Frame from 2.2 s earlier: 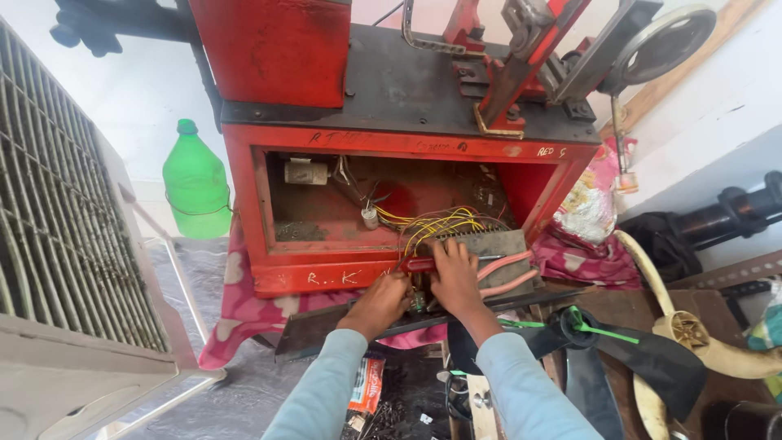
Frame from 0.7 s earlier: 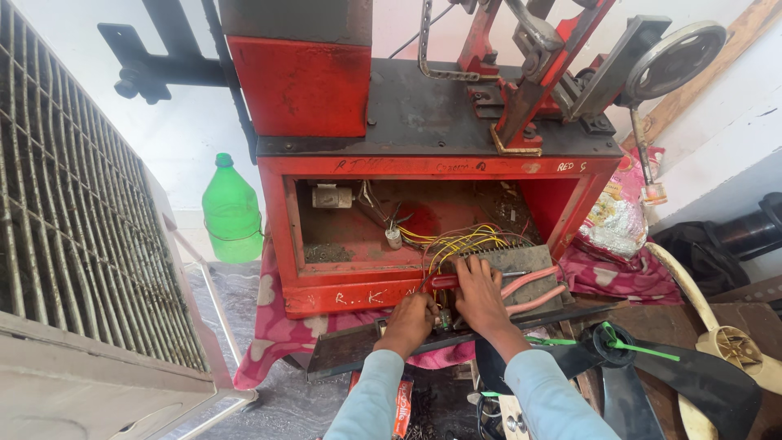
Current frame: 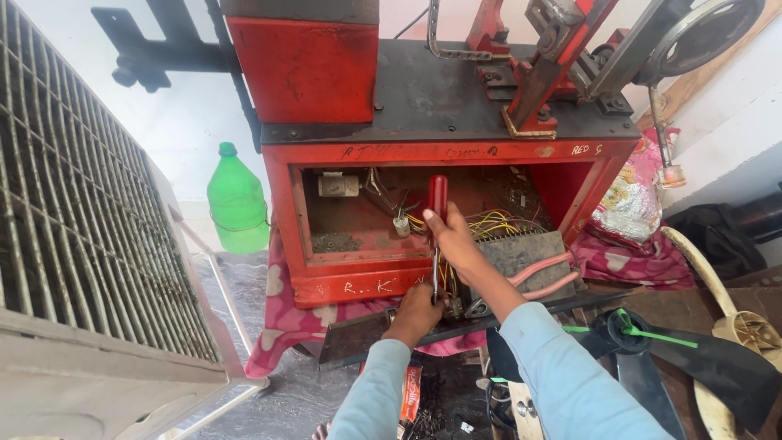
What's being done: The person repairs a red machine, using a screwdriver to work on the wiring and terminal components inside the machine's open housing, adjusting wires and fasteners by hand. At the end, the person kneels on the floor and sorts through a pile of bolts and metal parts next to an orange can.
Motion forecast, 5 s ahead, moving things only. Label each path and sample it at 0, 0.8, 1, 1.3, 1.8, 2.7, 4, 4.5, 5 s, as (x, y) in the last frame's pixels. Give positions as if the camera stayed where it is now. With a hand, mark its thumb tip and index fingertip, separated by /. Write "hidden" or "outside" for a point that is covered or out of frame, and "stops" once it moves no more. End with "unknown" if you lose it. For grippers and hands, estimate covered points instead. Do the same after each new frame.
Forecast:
red-handled screwdriver: (437, 227) (453, 230) (454, 232) (453, 234) (451, 234) (452, 235) (466, 235) stops
right hand: (426, 209)/(427, 212) (443, 214)/(446, 217) (445, 213)/(446, 217) (442, 216)/(445, 218) (439, 216)/(441, 218) (440, 218)/(444, 220) (456, 217)/(461, 218) stops

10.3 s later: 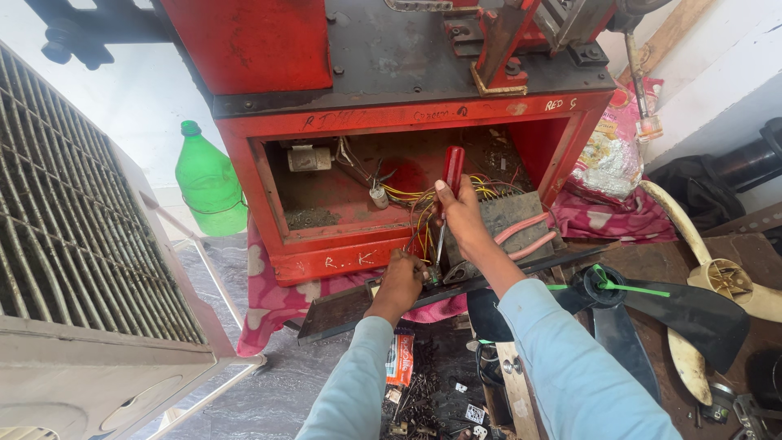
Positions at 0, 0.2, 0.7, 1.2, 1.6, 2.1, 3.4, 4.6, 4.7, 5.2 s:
red-handled screwdriver: (447, 200) (448, 201) (433, 212) (436, 209) (434, 208) (443, 206) (439, 199) (439, 201) (437, 201) (422, 202)
right hand: (438, 183)/(440, 185) (440, 184)/(441, 185) (421, 201)/(425, 201) (423, 197)/(427, 198) (421, 195)/(425, 196) (430, 193)/(434, 193) (428, 183)/(433, 184) (419, 190)/(439, 189) (414, 192)/(441, 189) (400, 200)/(414, 185)

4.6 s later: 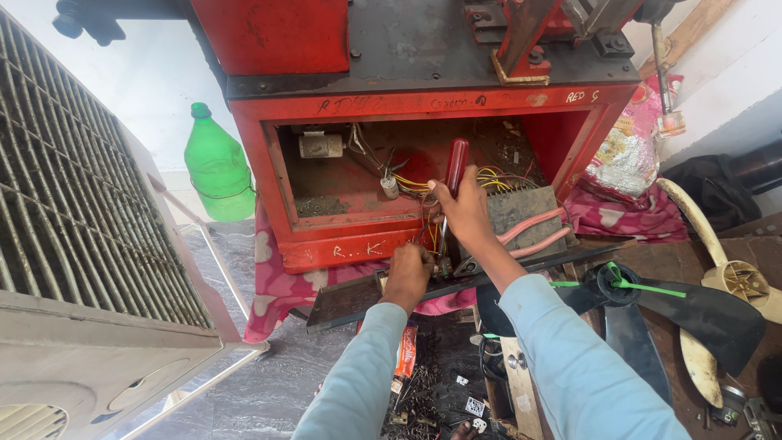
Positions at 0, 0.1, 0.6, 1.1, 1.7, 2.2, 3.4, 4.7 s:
red-handled screwdriver: (450, 193) (448, 193) (432, 193) (436, 193) (435, 193) (430, 194) (429, 192) (436, 196)
left hand: (429, 266)/(431, 265) (429, 268)/(429, 266) (433, 269)/(433, 265) (431, 267)/(433, 265) (432, 269)/(434, 265) (433, 269)/(434, 266) (441, 254)/(435, 257) (431, 272)/(436, 272)
right hand: (430, 182)/(450, 182) (426, 184)/(452, 181) (411, 191)/(424, 176) (415, 190)/(432, 175) (425, 183)/(438, 179) (421, 198)/(432, 178) (410, 179)/(424, 171) (422, 152)/(425, 146)

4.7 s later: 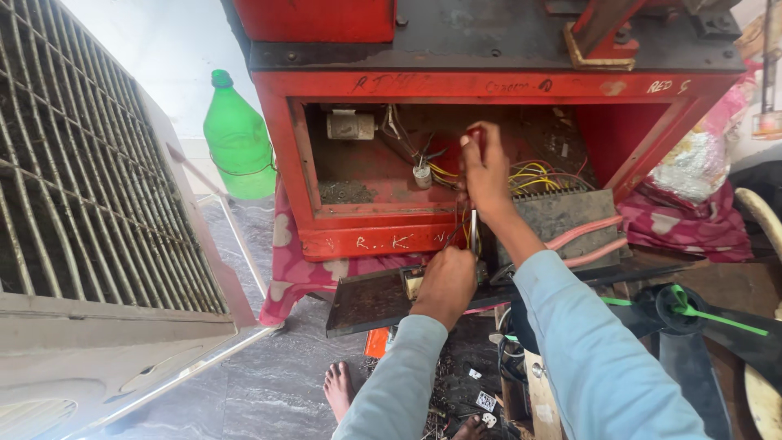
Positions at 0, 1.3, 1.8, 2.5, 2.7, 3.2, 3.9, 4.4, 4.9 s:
left hand: (460, 270)/(465, 270) (457, 263)/(468, 255) (459, 267)/(467, 260) (460, 268)/(466, 259) (459, 267)/(467, 259) (457, 268)/(468, 252) (463, 273)/(466, 260) (463, 273)/(468, 253) (463, 272)/(467, 248)
right hand: (463, 138)/(466, 132) (480, 132)/(483, 126) (481, 133)/(479, 130) (482, 127)/(470, 130) (482, 127)/(474, 131) (493, 126)/(485, 130) (474, 127)/(477, 128) (473, 127)/(469, 137) (482, 124)/(476, 135)

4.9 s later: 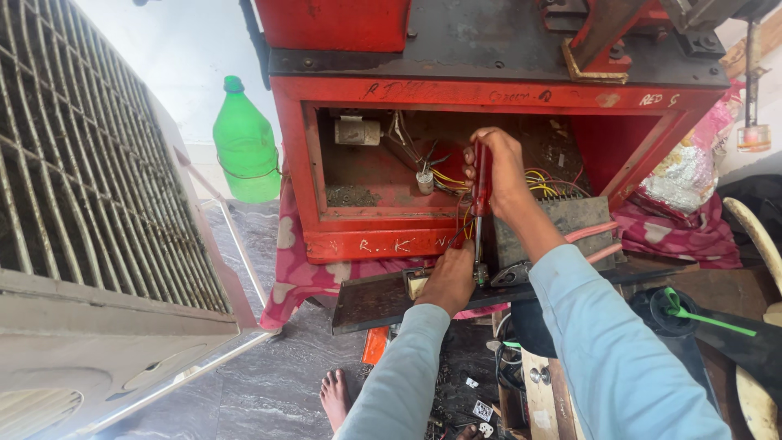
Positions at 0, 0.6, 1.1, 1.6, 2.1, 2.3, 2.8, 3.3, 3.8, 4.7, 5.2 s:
red-handled screwdriver: (481, 199) (477, 198) (478, 195) (475, 197) (505, 195) (518, 195) (500, 199) (483, 197) stops
left hand: (462, 277)/(467, 254) (466, 278)/(468, 253) (469, 274)/(466, 262) (477, 275)/(462, 261) (468, 273)/(465, 271) (468, 275)/(466, 270) (463, 263)/(461, 256) (464, 258)/(464, 252) (462, 262)/(473, 252) stops
right hand: (482, 134)/(476, 144) (462, 133)/(474, 156) (485, 129)/(475, 145) (490, 136)/(467, 155) (542, 127)/(505, 152) (563, 125)/(525, 148) (526, 137)/(502, 160) (482, 155)/(490, 158) (488, 150)/(498, 150) (478, 155)/(490, 155) (481, 154)/(492, 155)

